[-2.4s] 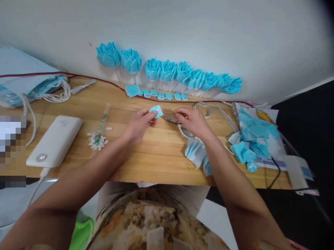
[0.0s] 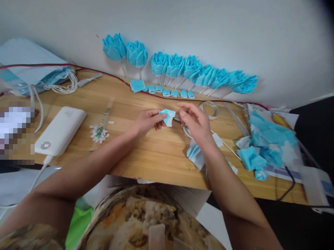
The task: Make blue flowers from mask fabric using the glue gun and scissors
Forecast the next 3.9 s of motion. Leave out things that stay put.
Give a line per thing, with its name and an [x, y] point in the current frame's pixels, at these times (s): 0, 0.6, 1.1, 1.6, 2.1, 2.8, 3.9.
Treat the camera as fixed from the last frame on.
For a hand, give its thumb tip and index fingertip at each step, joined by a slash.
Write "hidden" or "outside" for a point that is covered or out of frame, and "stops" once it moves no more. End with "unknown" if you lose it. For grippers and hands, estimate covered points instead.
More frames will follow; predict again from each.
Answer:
right hand: [179, 112]/[174, 106] [178, 111]/[175, 106] [174, 118]/[173, 112] [174, 117]/[169, 117] [174, 117]/[169, 117] [175, 119]/[165, 113] [171, 118]/[175, 100]

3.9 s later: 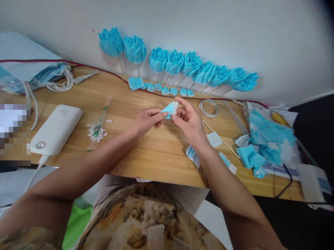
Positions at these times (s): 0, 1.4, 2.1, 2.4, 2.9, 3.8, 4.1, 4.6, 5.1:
folded blue mask-fabric petal: [171, 110] [170, 111] [169, 112] [169, 112] [169, 113] [168, 117] [167, 120] [166, 118] [166, 115]
left hand: [170, 114]/[163, 122] [170, 114]/[166, 118] [167, 114]/[164, 119] [166, 115]/[163, 119] [169, 118]/[164, 120] [167, 121]/[163, 124] [168, 123]/[164, 125] [168, 119]/[164, 121] [166, 117]/[163, 119]
right hand: [170, 116]/[174, 98] [169, 117]/[169, 98] [167, 119]/[168, 99] [168, 119]/[167, 100] [167, 118]/[167, 102] [171, 117]/[171, 99] [171, 119]/[164, 103] [174, 119]/[164, 103] [179, 113]/[175, 95]

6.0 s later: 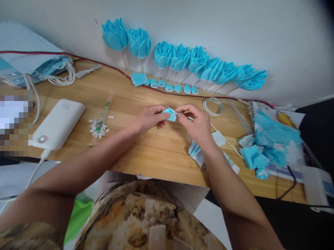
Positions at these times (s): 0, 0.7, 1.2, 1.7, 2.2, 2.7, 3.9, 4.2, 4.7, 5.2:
folded blue mask-fabric petal: [170, 114] [170, 115] [171, 116] [171, 116] [167, 111] [161, 102] [172, 119] stops
left hand: [170, 115]/[167, 118] [170, 116]/[167, 120] [171, 117]/[169, 120] [173, 117]/[169, 119] [168, 112]/[164, 115] [161, 102]/[156, 107] [172, 119]/[168, 122] stops
right hand: [178, 114]/[174, 113] [176, 115]/[176, 115] [176, 116]/[177, 112] [175, 116]/[176, 109] [182, 109]/[181, 97] [182, 114]/[178, 113] [185, 117]/[182, 119] [183, 118]/[179, 121] [181, 121]/[176, 122] [181, 120]/[176, 122]

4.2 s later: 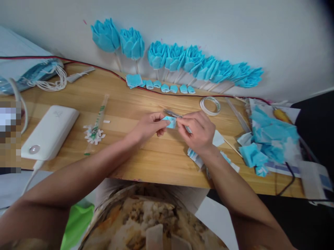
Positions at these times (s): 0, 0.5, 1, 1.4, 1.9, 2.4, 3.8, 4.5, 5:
folded blue mask-fabric petal: [170, 122] [170, 122] [169, 122] [169, 121] [169, 120] [173, 123] [173, 122] [173, 119] [157, 100]
left hand: [169, 122]/[166, 125] [170, 121]/[166, 125] [170, 122]/[167, 125] [171, 121]/[167, 125] [170, 120]/[166, 124] [173, 126]/[172, 127] [173, 126]/[168, 127] [173, 124]/[167, 125] [160, 104]/[153, 109]
right hand: [180, 121]/[177, 123] [179, 123]/[173, 124] [178, 122]/[173, 124] [177, 123]/[171, 124] [180, 124]/[172, 116] [174, 125]/[171, 112] [176, 118]/[173, 111] [177, 119]/[174, 108] [197, 103]/[192, 95]

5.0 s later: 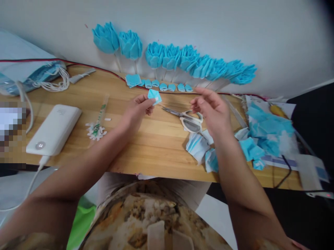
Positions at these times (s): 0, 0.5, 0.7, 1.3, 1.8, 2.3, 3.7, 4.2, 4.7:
folded blue mask-fabric petal: [154, 97] [154, 99] [154, 99] [161, 105] [167, 112] [167, 114] [166, 113] [169, 113] [169, 114]
left hand: [158, 101]/[152, 106] [155, 101]/[149, 105] [156, 101]/[151, 105] [162, 108]/[159, 112] [167, 115]/[162, 121] [168, 117]/[162, 123] [167, 113]/[165, 116] [169, 115]/[165, 118] [169, 117]/[164, 119]
right hand: [193, 98]/[189, 92] [173, 111]/[170, 111] [172, 111]/[170, 113] [177, 106]/[176, 109] [176, 111]/[172, 115] [176, 113]/[171, 113] [175, 113]/[166, 111] [169, 115]/[167, 102] [171, 112]/[167, 103]

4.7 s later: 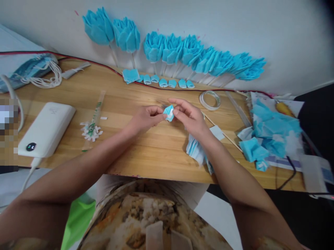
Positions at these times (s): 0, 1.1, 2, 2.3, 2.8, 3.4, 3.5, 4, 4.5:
folded blue mask-fabric petal: [169, 113] [168, 107] [167, 106] [170, 109] [179, 101] [187, 94] [188, 92] [192, 92] [209, 106]
left hand: [169, 116]/[164, 118] [166, 111]/[161, 116] [165, 110]/[159, 117] [166, 112]/[162, 118] [162, 106]/[158, 112] [94, 117]/[96, 117] [93, 115]/[98, 112] [97, 126]/[114, 120] [95, 139]/[109, 132]
right hand: [171, 111]/[167, 101] [168, 114]/[166, 99] [173, 108]/[169, 99] [169, 113]/[167, 104] [177, 104]/[176, 100] [183, 97]/[185, 95] [183, 95]/[186, 93] [189, 97]/[191, 95] [202, 114]/[204, 109]

